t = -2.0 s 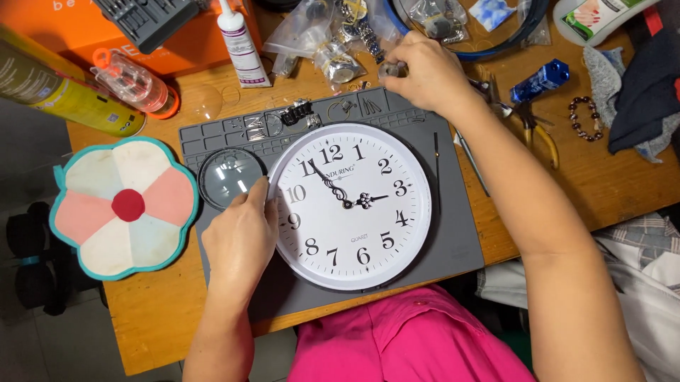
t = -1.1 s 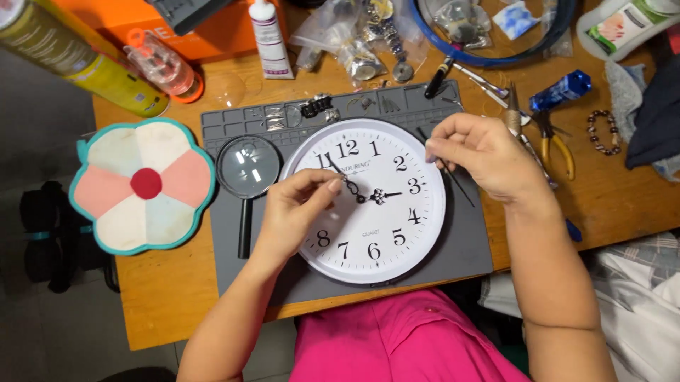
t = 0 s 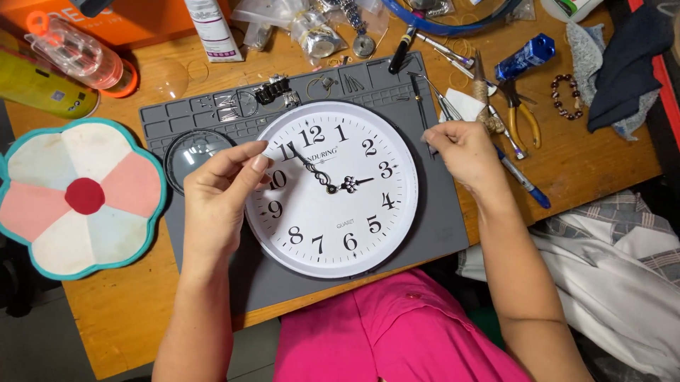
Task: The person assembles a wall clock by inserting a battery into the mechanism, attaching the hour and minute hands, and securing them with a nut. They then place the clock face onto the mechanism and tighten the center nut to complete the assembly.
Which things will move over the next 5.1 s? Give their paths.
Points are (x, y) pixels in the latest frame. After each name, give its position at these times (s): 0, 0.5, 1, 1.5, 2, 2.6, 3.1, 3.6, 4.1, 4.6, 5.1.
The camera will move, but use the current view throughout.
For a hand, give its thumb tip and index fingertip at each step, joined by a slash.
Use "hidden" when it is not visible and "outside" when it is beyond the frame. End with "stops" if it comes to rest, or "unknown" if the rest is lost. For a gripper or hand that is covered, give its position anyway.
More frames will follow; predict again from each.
long ornate black minute hand: (313, 170) (313, 170) (313, 170) (313, 170) (313, 170) (316, 168) hidden hidden hidden hidden (428, 125)
left hand: (264, 160)/(261, 141) (260, 155)/(256, 143) (247, 149)/(247, 152) (241, 146)/(245, 149) (270, 167)/(272, 163) (320, 214)/(298, 203) (322, 215)/(300, 197) (345, 233)/(314, 173) stops
right hand: (429, 132)/(423, 136) (423, 113)/(423, 109) (387, 75)/(396, 77) (411, 83)/(407, 83) (332, 165)/(329, 163) (321, 169)/(314, 176) (327, 188)/(328, 179) (328, 192)/(338, 186) (333, 178)/(341, 186) (425, 91)/(429, 89) (416, 95)/(420, 94)

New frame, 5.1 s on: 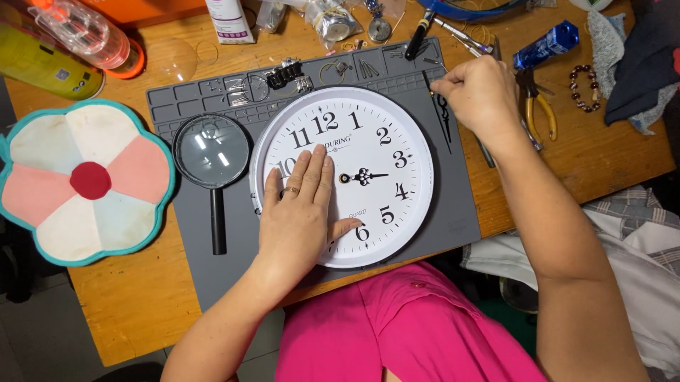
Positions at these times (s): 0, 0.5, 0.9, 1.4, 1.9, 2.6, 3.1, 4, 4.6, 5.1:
short ornate black hour hand: (363, 176) (363, 176) (353, 178) hidden hidden (429, 113) (421, 114) (423, 107) stops
left hand: (359, 221)/(326, 159) (352, 226)/(323, 159) (353, 227)/(323, 159) (353, 226)/(323, 159) (352, 231)/(323, 164) (353, 228)/(324, 160) (354, 228)/(326, 160) (344, 228)/(325, 169) (333, 240)/(328, 176) (333, 243)/(328, 178)
right hand: (431, 83)/(435, 83) (424, 86)/(427, 75) (344, 186)/(344, 174) (346, 171)/(353, 182) (338, 183)/(340, 177) (422, 90)/(426, 87) (416, 98)/(427, 99) (348, 182)/(344, 175) (335, 174)/(329, 174) (329, 179)/(326, 179)

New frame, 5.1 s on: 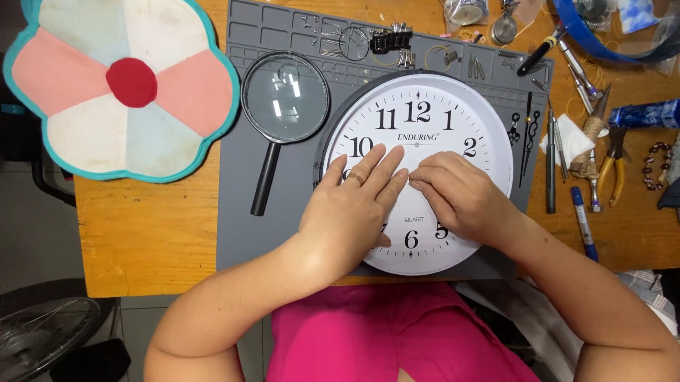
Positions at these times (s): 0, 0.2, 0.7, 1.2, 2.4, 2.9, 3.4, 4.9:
white round clock face: (416, 175) (416, 175) (416, 175) (416, 175) (420, 174) (421, 170) (424, 173) (432, 176)
left hand: (382, 244)/(401, 175) (383, 241)/(402, 175) (382, 242)/(402, 174) (344, 224)/(287, 158) (397, 272)/(353, 195) (395, 276)/(380, 186) (399, 280)/(392, 186) (402, 229)/(398, 171)
right hand: (412, 180)/(408, 178) (414, 179)/(415, 171) (416, 180)/(413, 176) (416, 187)/(419, 180) (419, 185)/(428, 181) (422, 176)/(431, 184) (436, 179)/(438, 187) (428, 181)/(433, 174)

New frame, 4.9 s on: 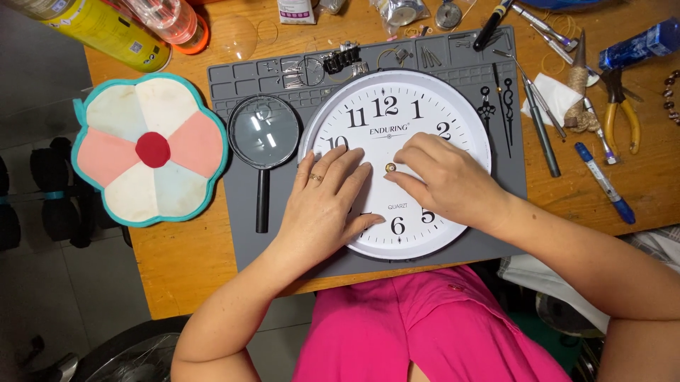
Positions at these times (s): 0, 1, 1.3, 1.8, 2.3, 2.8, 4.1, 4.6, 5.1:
right hand: (392, 169)/(395, 163) (393, 167)/(390, 166) (396, 172)/(393, 163) (391, 169)/(393, 163) (393, 166)/(393, 162) (398, 163)/(394, 165) (393, 166)/(400, 155) (398, 168)/(406, 151) (401, 159)/(411, 150)

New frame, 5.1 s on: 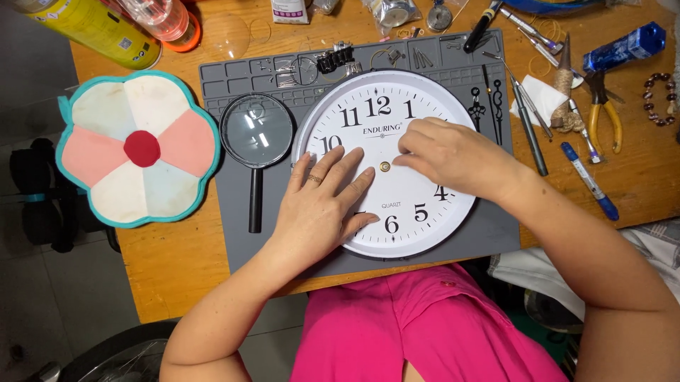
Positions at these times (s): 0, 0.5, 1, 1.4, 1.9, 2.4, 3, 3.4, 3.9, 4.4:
left hand: (375, 217)/(370, 173) (376, 217)/(370, 173) (376, 216)/(371, 172) (376, 216)/(371, 172) (376, 216)/(371, 172) (377, 215)/(371, 171) (376, 212)/(371, 168) (373, 212)/(369, 167) (367, 220)/(357, 162) (369, 222)/(359, 163)
right hand: (395, 160)/(405, 151) (384, 171)/(400, 153) (385, 181)/(398, 156) (392, 167)/(401, 155) (385, 172)/(404, 150) (394, 168)/(407, 149) (383, 173)/(405, 153) (392, 159)/(406, 152) (380, 165)/(400, 153) (386, 175)/(404, 155)

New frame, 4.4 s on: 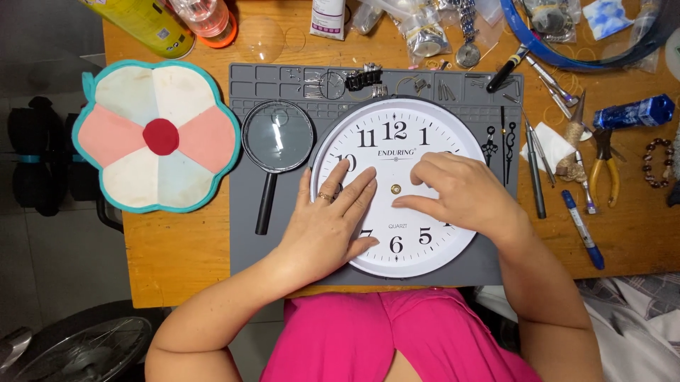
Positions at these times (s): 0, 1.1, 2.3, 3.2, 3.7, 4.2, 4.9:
small metal washer: hidden hidden hidden (398, 188) (397, 189) (423, 161) (463, 118)
right hand: (398, 199)/(417, 183) (401, 199)/(401, 185) (402, 188)/(408, 194) (488, 104)/(491, 102) (398, 188)/(404, 189) (403, 183)/(407, 191) (464, 121)/(464, 121)

